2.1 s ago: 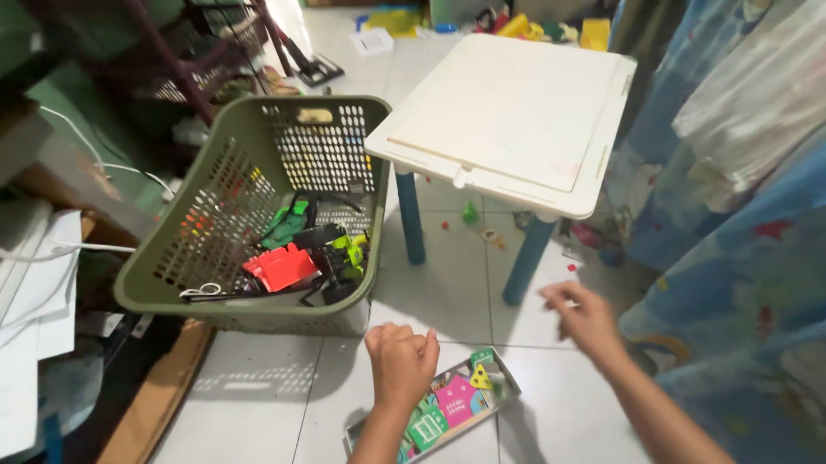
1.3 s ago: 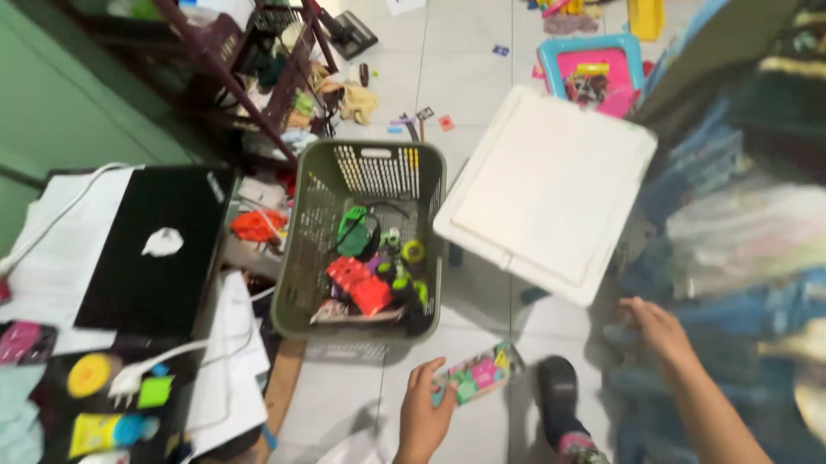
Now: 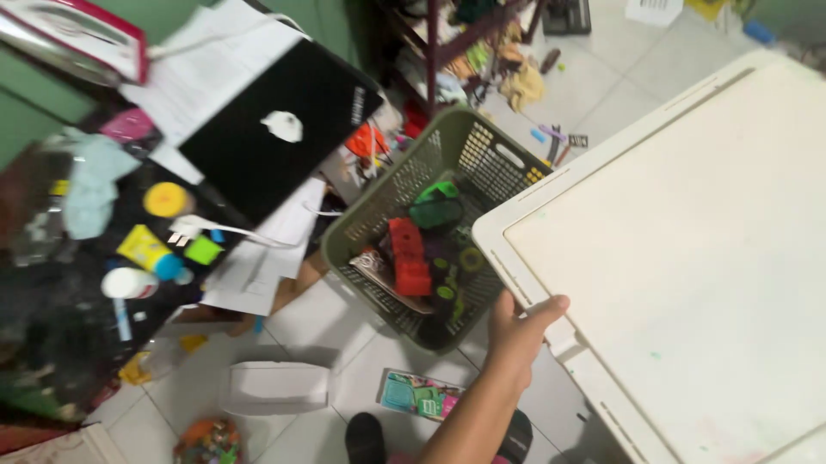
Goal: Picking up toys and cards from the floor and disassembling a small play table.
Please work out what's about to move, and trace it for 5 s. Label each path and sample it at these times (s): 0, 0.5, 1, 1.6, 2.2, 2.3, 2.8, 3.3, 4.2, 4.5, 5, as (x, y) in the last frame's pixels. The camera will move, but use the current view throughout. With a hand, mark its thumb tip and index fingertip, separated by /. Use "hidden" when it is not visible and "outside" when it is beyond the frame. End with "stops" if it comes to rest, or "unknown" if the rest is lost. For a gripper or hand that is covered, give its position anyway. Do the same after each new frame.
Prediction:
white plastic play table: (690, 264) (558, 187) (472, 182) (454, 222) (477, 211) (475, 208) (477, 230) (476, 215) (600, 423) (555, 426) (563, 440)
left hand: (562, 300)/(545, 285) (405, 226)/(389, 217) (347, 225)/(338, 219) (371, 260)/(361, 252) (398, 240)/(381, 236) (391, 235)/(379, 228) (396, 264)/(377, 257) (393, 268)/(384, 258) (498, 379)/(499, 348) (505, 362)/(506, 337) (494, 385)/(502, 351)
right hand: (790, 348)/(798, 333) (718, 243)/(714, 221) (559, 224)/(565, 218) (514, 257)/(521, 258) (538, 246)/(534, 249) (537, 247)/(533, 249) (519, 280)/(518, 287) (547, 271)/(554, 266) outside outside outside

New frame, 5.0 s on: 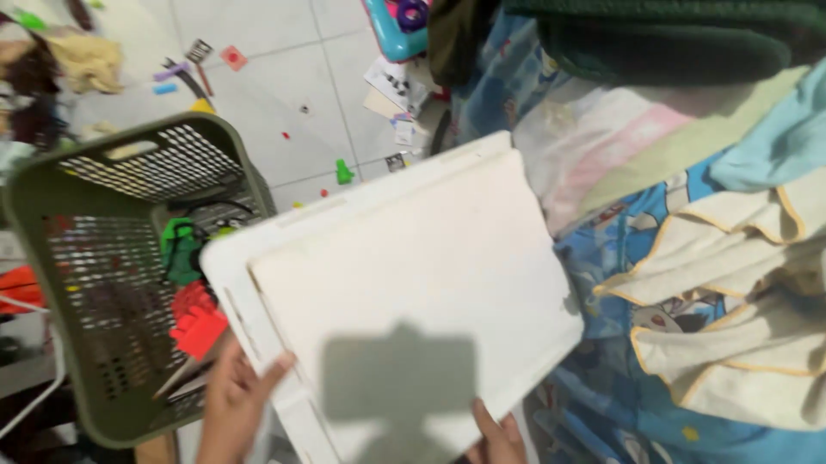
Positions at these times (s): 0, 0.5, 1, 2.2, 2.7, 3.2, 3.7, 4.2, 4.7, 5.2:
white plastic play table: (400, 309) (438, 402) outside outside outside outside outside outside outside outside
left hand: (289, 364)/(271, 327) outside/(295, 463) outside outside outside outside outside outside outside outside
right hand: (479, 398)/(479, 383) outside/(501, 446) outside outside outside outside outside outside outside outside

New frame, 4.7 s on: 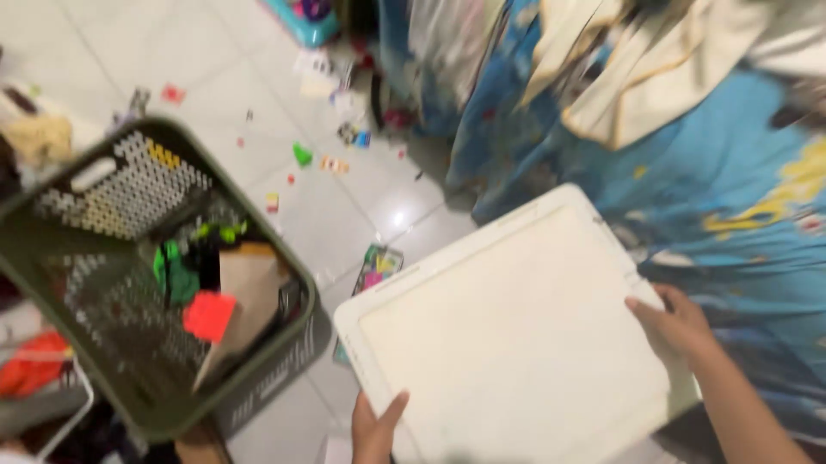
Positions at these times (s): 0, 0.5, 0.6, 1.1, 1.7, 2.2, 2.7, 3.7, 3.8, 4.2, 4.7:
white plastic play table: (514, 342) (688, 412) (776, 448) outside outside outside outside outside outside outside outside
left hand: (403, 392)/(391, 377) (435, 383)/(410, 279) (500, 358)/(478, 242) (777, 127)/(792, 106) outside unknown
right hand: (626, 300)/(641, 289) outside outside outside outside outside outside outside outside outside outside

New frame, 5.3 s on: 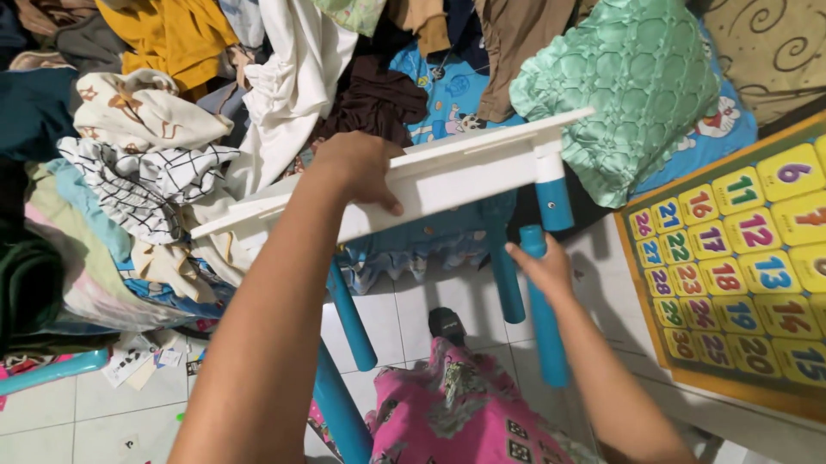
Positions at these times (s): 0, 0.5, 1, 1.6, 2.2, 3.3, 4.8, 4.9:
blue table leg: (545, 309) (526, 286) (529, 291) (532, 296) (526, 289) (513, 288) outside outside
blue table leg: (506, 275) (506, 275) (502, 277) (503, 279) (501, 283) (492, 291) (637, 33) (534, 6)
right hand: (511, 247)/(523, 241) (486, 230)/(490, 225) (486, 235)/(499, 226) (489, 239)/(500, 234) (488, 245)/(500, 238) (473, 237)/(491, 224) (608, 42)/outside (513, 38)/outside

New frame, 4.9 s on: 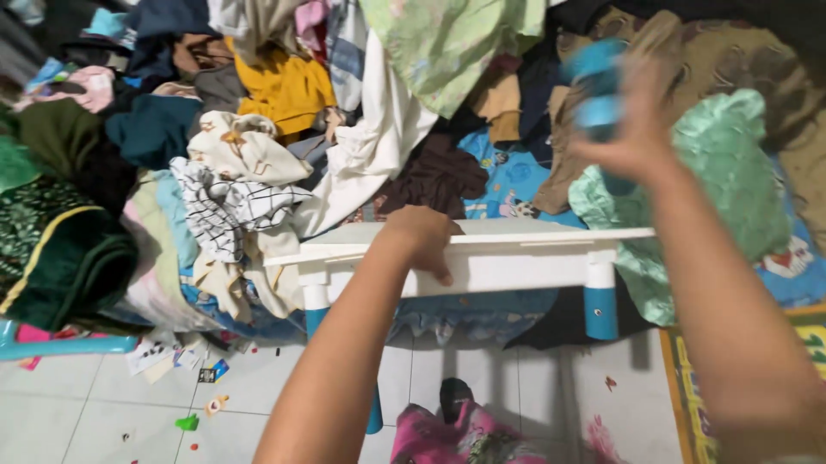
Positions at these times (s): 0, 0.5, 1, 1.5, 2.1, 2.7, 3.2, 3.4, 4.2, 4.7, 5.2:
white plastic play table: (458, 253) (456, 252) (474, 245) (476, 250) (470, 238) (468, 252) (473, 247) (471, 250) (460, 251) (459, 259) (455, 256)
blue table leg: (596, 71) (464, 166) stops
blue table leg: (607, 139) (453, 207) stops
blue table leg: hidden hidden outside outside (429, 431) (481, 129) (482, 209) stops
left hand: (443, 286)/(457, 240) (443, 279)/(448, 240) (446, 271)/(445, 233) (448, 274)/(452, 230) (444, 265)/(448, 220) (444, 276)/(445, 239) stops
right hand: (580, 154)/(612, 84) (520, 134)/(517, 99) (351, 388)/(354, 356) (316, 399)/(324, 364) (335, 414)/(344, 379) (488, 163)/(485, 113) (388, 333)/(389, 331) (353, 328)/(349, 327) (338, 321)/(334, 316) (331, 333)/(327, 324) (335, 333)/(331, 321)

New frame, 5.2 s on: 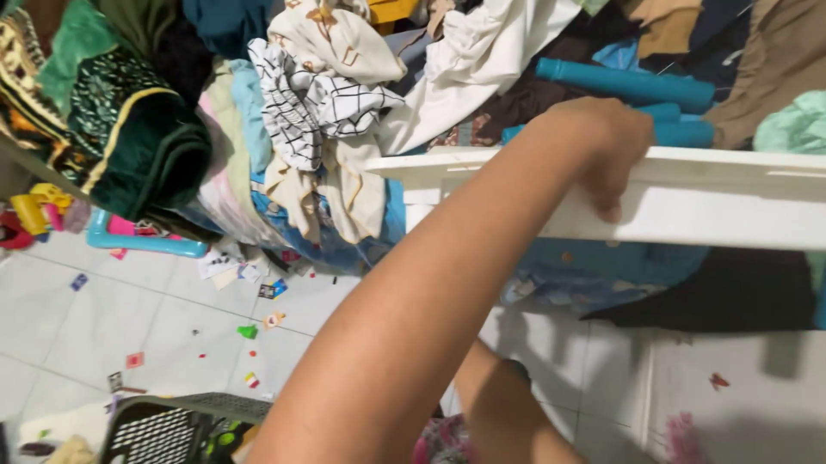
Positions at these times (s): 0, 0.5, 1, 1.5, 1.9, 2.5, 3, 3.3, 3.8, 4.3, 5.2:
white plastic play table: (619, 193) (630, 201) (656, 186) (646, 168) (606, 221) (573, 283) (574, 271) (573, 205) (364, 10) outside outside
blue table leg: (459, 372) (463, 371) (512, 380) (765, 12) (692, 89) (692, 89) (692, 89) hidden hidden hidden (664, 84)
left hand: (600, 220)/(612, 170) (599, 223)/(614, 173) (597, 230)/(621, 179) (586, 226)/(620, 171) (585, 281)/(622, 233) (570, 340)/(597, 308) (577, 364)/(599, 329) (593, 339)/(612, 301) (207, 87)/(243, 19) (156, 68)/(144, 61) (410, 126)/(409, 100)
right hand: (416, 272)/(410, 259) (413, 275)/(407, 258) (482, 356)/(501, 311) (768, 69)/outside (598, 177)/(592, 175) (548, 153)/(557, 158) (552, 154)/(559, 166) (578, 50)/(585, 64) outside outside (591, 111)/(595, 79)

